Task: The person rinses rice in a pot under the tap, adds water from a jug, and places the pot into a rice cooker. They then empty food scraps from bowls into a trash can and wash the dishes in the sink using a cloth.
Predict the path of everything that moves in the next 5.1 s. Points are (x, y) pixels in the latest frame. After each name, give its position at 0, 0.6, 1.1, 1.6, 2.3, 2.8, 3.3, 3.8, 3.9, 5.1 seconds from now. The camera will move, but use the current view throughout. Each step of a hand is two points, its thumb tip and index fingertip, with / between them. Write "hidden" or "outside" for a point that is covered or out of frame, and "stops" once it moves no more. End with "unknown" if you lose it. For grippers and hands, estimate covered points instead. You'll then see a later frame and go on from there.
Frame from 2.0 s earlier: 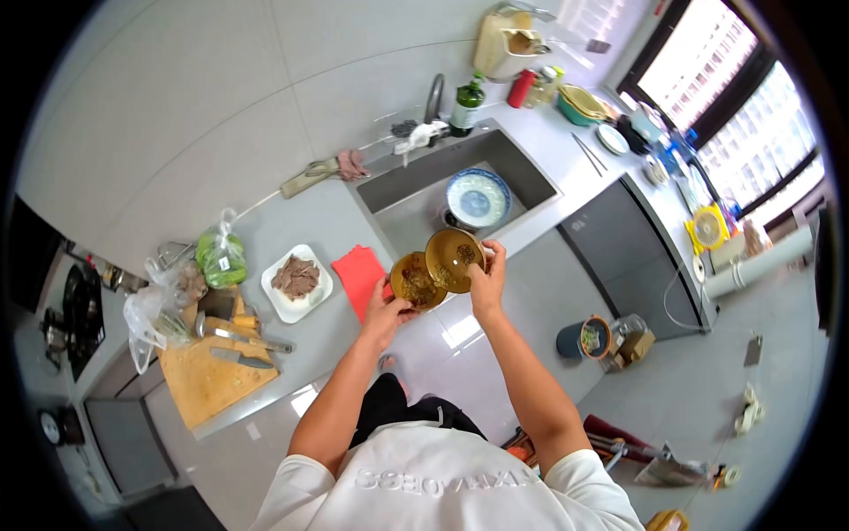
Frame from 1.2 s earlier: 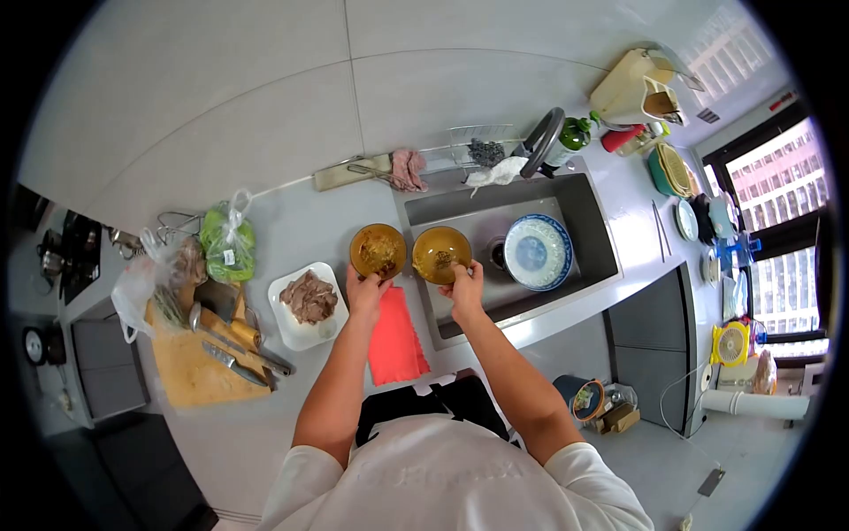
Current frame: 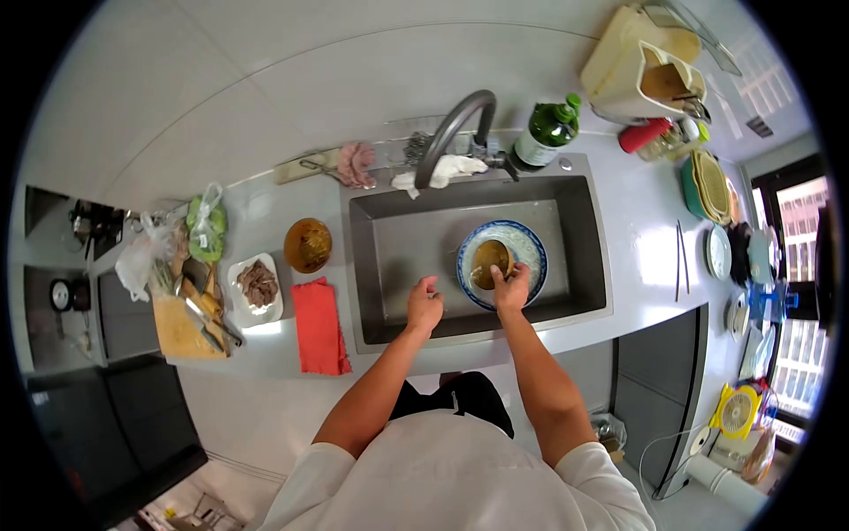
small amber bowl: (308, 246) (308, 246) (308, 246) (306, 246) (426, 341) (553, 451) (579, 487) (581, 468) (579, 459) (578, 449)
left hand: (439, 296)/(435, 279) (367, 289)/(364, 274) (303, 282)/(302, 274) (289, 255)/(291, 244) (406, 315)/(421, 301) (532, 412)/(539, 401) (573, 453)/(578, 449) (583, 442)/(588, 443) (579, 435)/(583, 435) (576, 440)/(578, 444)
right hand: (493, 269)/(517, 264) (485, 278)/(502, 277) (390, 261)/(397, 252) (322, 252)/(330, 243) (454, 360)/(458, 332) (561, 470)/(569, 450) (573, 502)/(581, 491) (577, 476)/(577, 475) (576, 464)/(577, 466) (575, 458)/(576, 457)

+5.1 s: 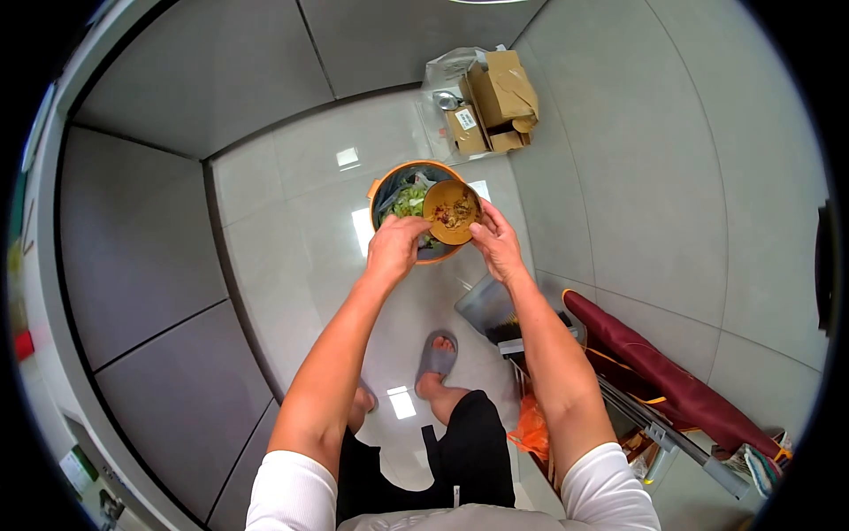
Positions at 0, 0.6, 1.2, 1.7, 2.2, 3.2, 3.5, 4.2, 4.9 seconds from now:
small amber bowl: (159, 508) (159, 508) (159, 508) (159, 508) (159, 508) (159, 508) (159, 508) (173, 481) (175, 503)
small amber bowl: (451, 212) (447, 206) (448, 214) (438, 220) (449, 205) (61, 426) hidden outside outside
large blue-and-white bowl: (148, 496) (148, 496) (148, 496) (148, 496) (148, 496) (148, 496) (148, 496) (153, 490) (168, 509)
left hand: (413, 238)/(430, 225) (427, 224)/(426, 223) (437, 222)/(454, 210) (409, 228)/(422, 226) (402, 225)/(413, 220) (101, 495)/(85, 463) unknown
right hand: (473, 225)/(480, 201) (459, 211)/(465, 188) (467, 218)/(469, 199) (453, 223)/(461, 202) (454, 212)/(472, 189) unknown

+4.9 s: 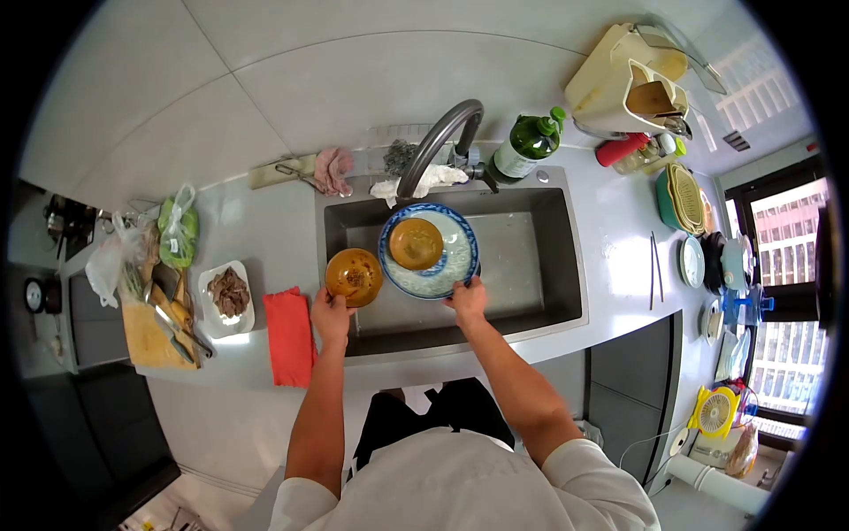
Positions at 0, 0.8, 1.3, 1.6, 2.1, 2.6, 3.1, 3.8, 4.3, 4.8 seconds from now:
small amber bowl: (415, 244) (434, 257) stops
small amber bowl: (354, 277) (373, 277) (380, 273) (388, 272) (379, 272) stops
large blue-and-white bowl: (428, 251) (442, 265) stops
white dishcloth: (418, 182) (418, 182) (418, 182) (421, 181) (506, 202) (520, 184) (517, 161) (448, 262) (431, 283) (429, 268)
left hand: (340, 296)/(338, 285) (359, 290)/(358, 281) (377, 286)/(367, 279) (384, 269)/(372, 253) (505, 207)/(500, 192) (543, 165)/(548, 165) (538, 134)/(548, 136) (460, 248)/(461, 243) (409, 288)/(411, 281) (414, 284)/(416, 278)
right hand: (456, 283)/(460, 275) (462, 290)/(470, 282) (475, 273)/(479, 261) (458, 178)/(464, 162) (537, 176)/(533, 186) (587, 145)/(584, 124) (588, 148)/(571, 113) (478, 248)/(477, 245) (446, 263)/(440, 270) (466, 264)/(465, 258)

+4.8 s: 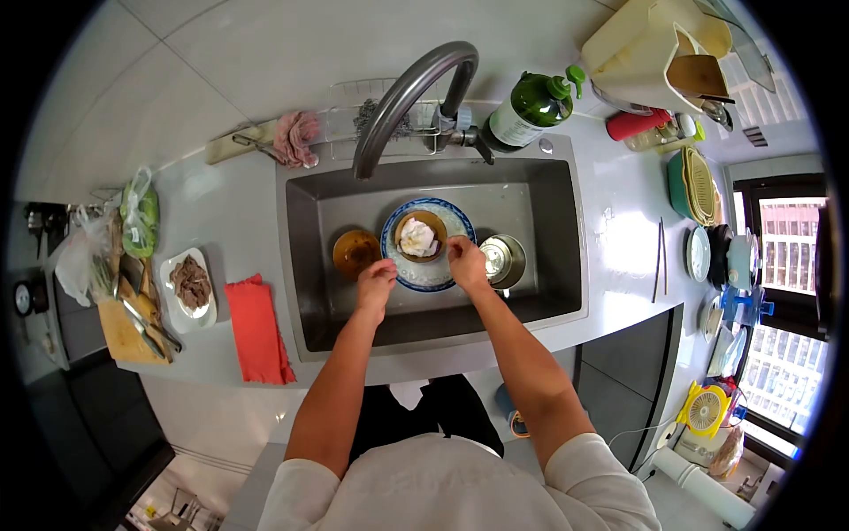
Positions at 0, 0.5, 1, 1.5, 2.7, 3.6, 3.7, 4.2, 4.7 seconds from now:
small amber bowl: (356, 254) (356, 254) (356, 254) (356, 254) (337, 257) (362, 242) (363, 240) (350, 230) (388, 258)
left hand: (391, 268)/(393, 261) (409, 210)/(414, 201) (370, 261)/(372, 254) (350, 274)/(347, 265) (339, 280)/(324, 275) (348, 258)/(341, 245) (345, 255)/(345, 245) (332, 248)/(330, 237) (377, 270)/(363, 256)
right hand: (452, 246)/(451, 238) (483, 169)/(483, 153) (464, 233)/(470, 212) (447, 225)/(451, 220) (428, 235)/(427, 217) (392, 237)/(393, 222) (394, 233)/(394, 216) (387, 232)/(385, 220) (438, 237)/(435, 235)

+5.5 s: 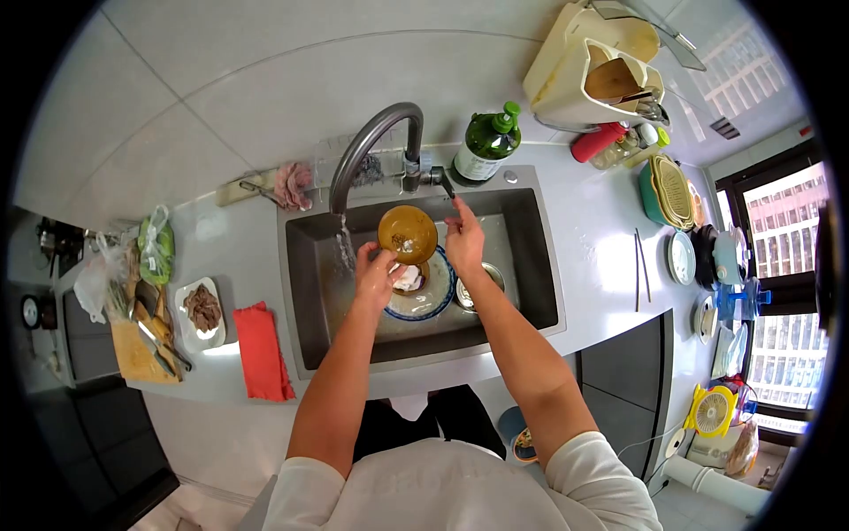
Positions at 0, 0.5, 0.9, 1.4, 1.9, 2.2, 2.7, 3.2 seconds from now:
small amber bowl: (407, 235) (374, 264) (355, 279) (365, 262) (376, 262) (380, 257) (359, 280) (353, 270)
white dishcloth: (409, 277) (411, 276) (412, 274) (376, 256) (377, 263) (381, 258) (372, 270) (385, 303)
left hand: (394, 253)/(380, 244) (364, 279)/(351, 272) (344, 292)/(333, 282) (351, 258)/(351, 241) (365, 251)/(368, 241) (362, 253)/(354, 231) (358, 275)/(363, 265) (350, 280)/(339, 257)
right hand: (454, 223)/(460, 197) (408, 280)/(406, 266) (411, 264)/(409, 260) (382, 309)/(365, 287) (376, 309)/(358, 287) (373, 299)/(361, 285) (375, 310)/(363, 299) (391, 279)/(388, 269)

